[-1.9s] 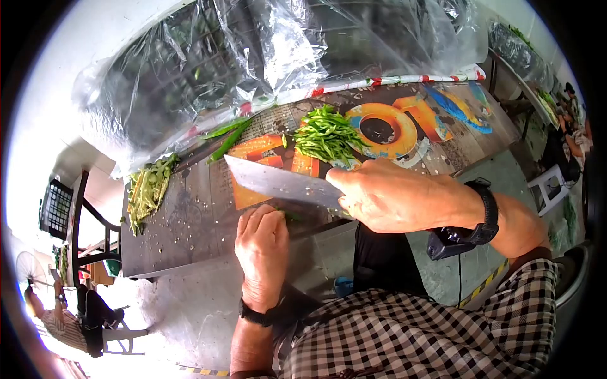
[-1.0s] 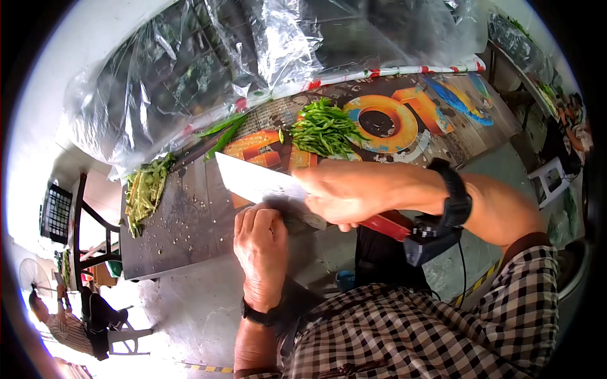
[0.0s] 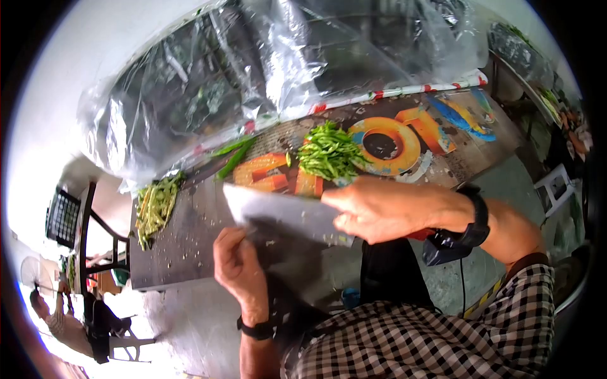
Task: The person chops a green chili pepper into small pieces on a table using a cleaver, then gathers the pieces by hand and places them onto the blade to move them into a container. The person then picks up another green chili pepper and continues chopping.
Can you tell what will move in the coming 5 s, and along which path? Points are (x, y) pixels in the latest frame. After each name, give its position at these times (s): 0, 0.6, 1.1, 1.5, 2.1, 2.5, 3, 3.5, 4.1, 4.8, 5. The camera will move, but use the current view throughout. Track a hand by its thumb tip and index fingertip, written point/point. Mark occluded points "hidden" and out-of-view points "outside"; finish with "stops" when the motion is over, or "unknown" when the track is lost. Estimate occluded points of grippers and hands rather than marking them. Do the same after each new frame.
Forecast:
cleaver with red handle: (302, 216) (355, 141) (423, 163) (383, 154) (338, 173) (352, 150) (368, 184) (337, 160) (405, 152) (370, 135) (378, 130)
left hand: (247, 240)/(243, 233) (251, 239)/(249, 234) (259, 235)/(258, 231) (276, 229)/(274, 224) (275, 228)/(275, 222) (274, 229)/(274, 223) (277, 227)/(276, 223) (277, 228)/(276, 222) (277, 228)/(276, 223) (277, 227)/(278, 218) (284, 209)/(284, 191)
right hand: (340, 224)/(346, 215) (383, 150)/(378, 150) (439, 182)/(433, 180) (405, 173)/(397, 171) (377, 185)/(372, 187) (380, 157)/(373, 162) (418, 179)/(400, 169) (368, 164)/(361, 166) (438, 163)/(431, 161) (395, 137)/(381, 133) (410, 135)/(390, 125)

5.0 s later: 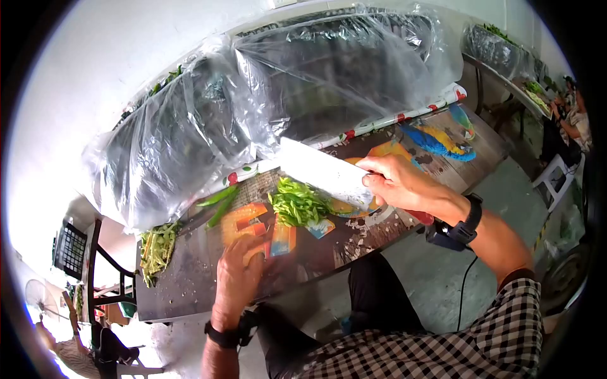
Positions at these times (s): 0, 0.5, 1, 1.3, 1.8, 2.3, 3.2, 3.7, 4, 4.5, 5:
cleaver with red handle: (338, 178) (374, 200) (342, 212) (321, 219) (323, 220) (327, 223) (340, 246) (333, 244) (336, 240) (365, 228) (411, 188)
pile of sliced green chili: (299, 203) (299, 203) (310, 202) (300, 195) (313, 183) (312, 192) (327, 214) (324, 213) (324, 206) (349, 195) (383, 139)
left hand: (259, 256)/(259, 240) (297, 180)/(298, 161) (300, 232)/(289, 180) (298, 214)/(278, 180) (308, 198)/(290, 172) (265, 191)/(269, 184) (285, 221)/(281, 203) (295, 215)/(297, 200) (274, 206)/(278, 198) (250, 265)/(253, 252) (249, 272)/(250, 264)
right hand: (368, 179)/(351, 171) (396, 208)/(389, 209) (362, 221)/(356, 221) (327, 231)/(328, 228) (322, 229)/(318, 224) (337, 224)/(326, 221) (353, 251)/(345, 245) (344, 247)/(335, 243) (350, 242)/(338, 235) (382, 233)/(372, 229) (446, 182)/(428, 182)

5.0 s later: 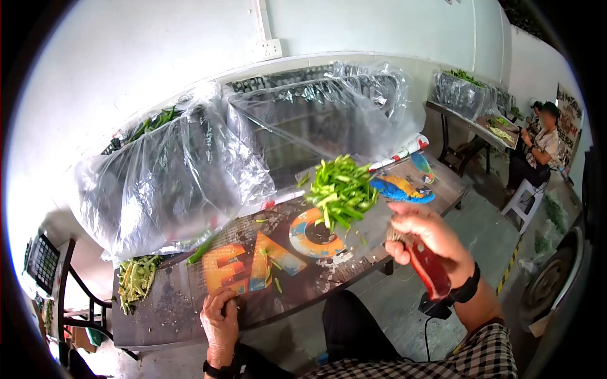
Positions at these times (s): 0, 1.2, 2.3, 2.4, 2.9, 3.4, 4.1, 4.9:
cleaver with red handle: (368, 226) (291, 55) (317, 231) (314, 233) (307, 235) (308, 255) (285, 282) (376, 142)
small bunch of chili slivers: (271, 269) (271, 269) (271, 269) (271, 269) (271, 269) (273, 265) (266, 275) (342, 119)
left hand: (230, 303)/(231, 296) (233, 302)/(232, 296) (256, 286)/(254, 267) (254, 271)/(254, 256) (257, 230)/(264, 217) (261, 286)/(259, 257) (258, 276)/(259, 261) (213, 295)/(216, 292)
right hand: (395, 219)/(381, 220) (307, 57)/(310, 42) (340, 235)/(332, 222) (335, 238)/(325, 227) (329, 241)/(319, 231) (336, 261)/(322, 249) (307, 291)/(295, 276) (424, 147)/(402, 141)

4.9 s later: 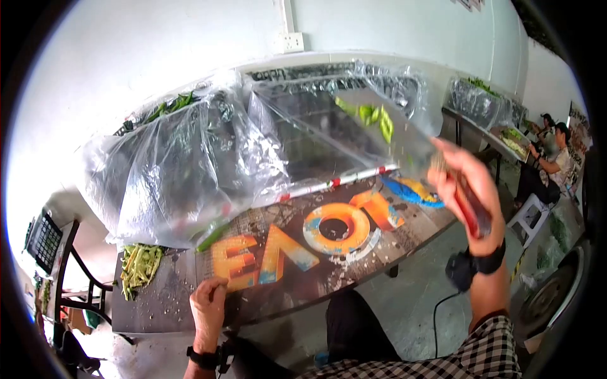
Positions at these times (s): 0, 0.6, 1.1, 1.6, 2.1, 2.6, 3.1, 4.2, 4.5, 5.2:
cleaver with red handle: (403, 142) (320, 52) (330, 241) (330, 239) (328, 242) (317, 249) (260, 277) (256, 258) (299, 239) (308, 244)
long green chili pepper: (212, 238) (212, 238) (212, 238) (223, 252) (192, 283) (242, 287) (246, 286) (215, 287) (251, 282) (214, 282)
left hand: (221, 286)/(224, 283) (225, 290)/(227, 284) (203, 264)/(205, 255) (208, 270)/(204, 266) (166, 278)/(170, 271) (241, 292)/(239, 284) (245, 295)/(244, 294) (216, 290)/(213, 283) (260, 281)/(252, 268) (223, 270)/(226, 273)
right hand: (449, 151)/(428, 143) (334, 55)/(336, 45) (362, 255)/(353, 236) (359, 253)/(349, 236) (360, 258)/(350, 239) (351, 267)/(339, 243) (295, 298)/(279, 272) (284, 272)/(269, 252) (327, 256)/(318, 235) (336, 260)/(326, 241)

